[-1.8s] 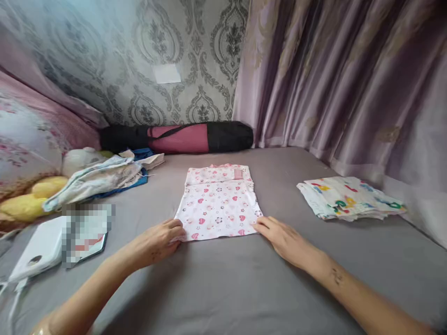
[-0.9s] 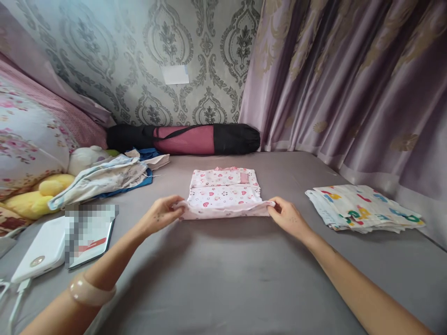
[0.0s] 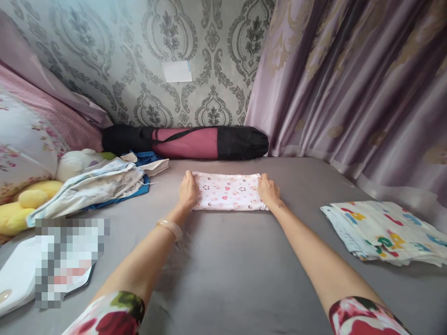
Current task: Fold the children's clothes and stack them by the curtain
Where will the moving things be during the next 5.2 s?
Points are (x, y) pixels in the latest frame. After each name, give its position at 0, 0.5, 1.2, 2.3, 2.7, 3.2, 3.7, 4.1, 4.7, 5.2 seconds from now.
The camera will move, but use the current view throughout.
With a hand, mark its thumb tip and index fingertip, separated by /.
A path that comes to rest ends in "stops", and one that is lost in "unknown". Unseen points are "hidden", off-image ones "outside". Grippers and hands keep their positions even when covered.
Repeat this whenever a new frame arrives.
left hand: (193, 178)/(195, 177) (195, 178)/(189, 181) (197, 209)/(191, 211) (216, 190)/(221, 183) (223, 190)/(223, 182) (224, 189)/(219, 182) (212, 187)/(206, 182) (205, 187)/(201, 181) (212, 185)/(207, 178) (213, 186)/(207, 180)
right hand: (260, 179)/(261, 180) (265, 180)/(262, 187) (266, 209)/(267, 210) (234, 192)/(233, 182) (226, 192)/(224, 183) (234, 190)/(235, 181) (247, 187)/(251, 180) stops

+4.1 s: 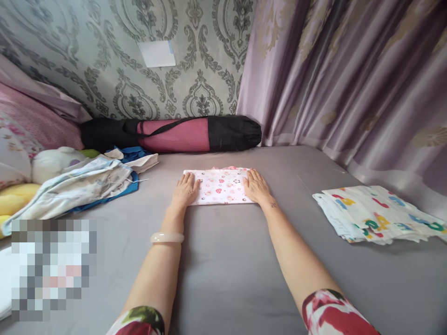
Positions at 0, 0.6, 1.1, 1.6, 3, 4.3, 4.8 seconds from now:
left hand: (198, 181)/(194, 175) (205, 179)/(200, 172) (206, 180)/(200, 174) (210, 182)/(204, 174) (224, 186)/(221, 177) (185, 176)/(186, 177) (186, 175)/(185, 176)

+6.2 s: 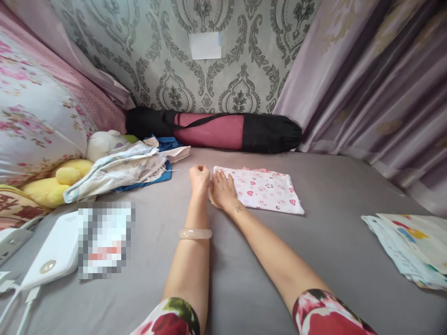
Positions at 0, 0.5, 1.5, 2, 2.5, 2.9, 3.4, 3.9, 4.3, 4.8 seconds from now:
left hand: (205, 168)/(207, 168) (215, 166)/(217, 165) (229, 174)/(231, 173) (230, 176)/(232, 176) (232, 177)/(232, 177) (232, 178)/(232, 178) (233, 179)/(232, 179) (232, 178)/(232, 179) (233, 178)/(232, 175) (238, 178)/(235, 173)
right hand: (210, 185)/(212, 174) (221, 179)/(223, 170) (238, 178)/(240, 170) (242, 188)/(244, 177) (255, 183)/(256, 173) (256, 183)/(256, 175) (268, 184)/(268, 175) (277, 181)/(278, 174) (276, 182)/(278, 176) (278, 178)/(279, 173)

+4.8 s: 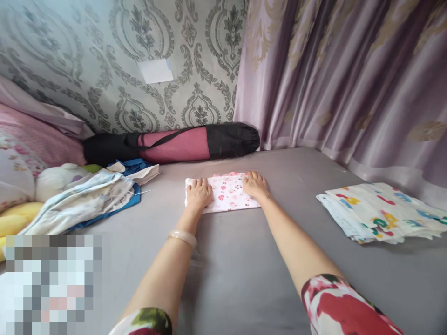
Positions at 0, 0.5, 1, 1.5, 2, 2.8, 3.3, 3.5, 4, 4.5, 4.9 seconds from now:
pink patterned child's shirt: (225, 192) (223, 194) (225, 194) (223, 185) (230, 198) (227, 210) stops
left hand: (209, 185)/(207, 181) (203, 186)/(205, 181) (203, 185)/(204, 178) (198, 173)/(193, 172) (189, 200)/(199, 195) (199, 220)/(203, 217) (226, 203)/(225, 194) (226, 203)/(225, 194) (224, 201)/(219, 193) (212, 201)/(208, 196) (208, 204)/(206, 198)
right hand: (246, 177)/(247, 173) (246, 178)/(247, 176) (249, 177)/(247, 173) (259, 166)/(255, 161) (273, 194)/(263, 191) (266, 208)/(258, 212) (229, 206)/(226, 193) (229, 205)/(226, 193) (238, 198)/(239, 188) (249, 195)/(253, 188) (251, 196)/(253, 189)

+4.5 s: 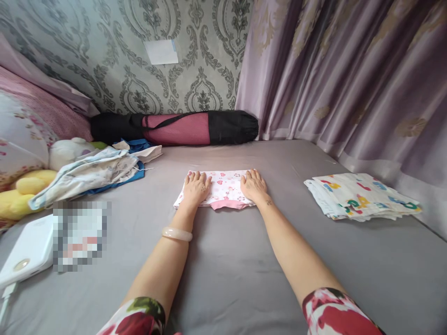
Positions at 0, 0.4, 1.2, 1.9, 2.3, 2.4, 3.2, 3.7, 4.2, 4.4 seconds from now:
left hand: (210, 179)/(206, 176) (206, 182)/(204, 178) (218, 182)/(212, 176) (225, 186)/(218, 178) (210, 181)/(201, 176) (208, 181)/(200, 177) (205, 179)/(199, 176) (200, 176)/(198, 176) (196, 179)/(198, 175) (195, 178)/(197, 173)
right hand: (243, 176)/(248, 172) (246, 178)/(248, 173) (234, 180)/(238, 171) (234, 182)/(235, 173) (245, 177)/(248, 169) (245, 178)/(248, 172) (238, 180)/(240, 173) (234, 178)/(237, 172) (228, 179)/(232, 172) (227, 178)/(231, 172)

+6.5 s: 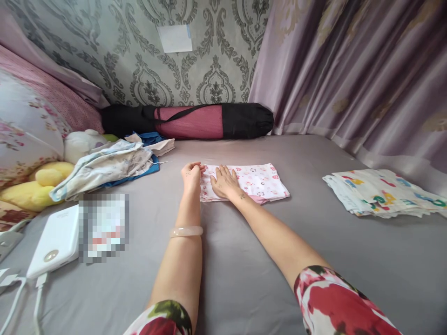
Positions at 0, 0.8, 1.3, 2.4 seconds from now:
left hand: (199, 169)/(201, 163) (194, 169)/(194, 163) (187, 168)/(187, 162) (196, 168)/(196, 162)
right hand: (212, 175)/(217, 168) (205, 176)/(207, 167) (198, 177)/(203, 167) (209, 177)/(210, 170)

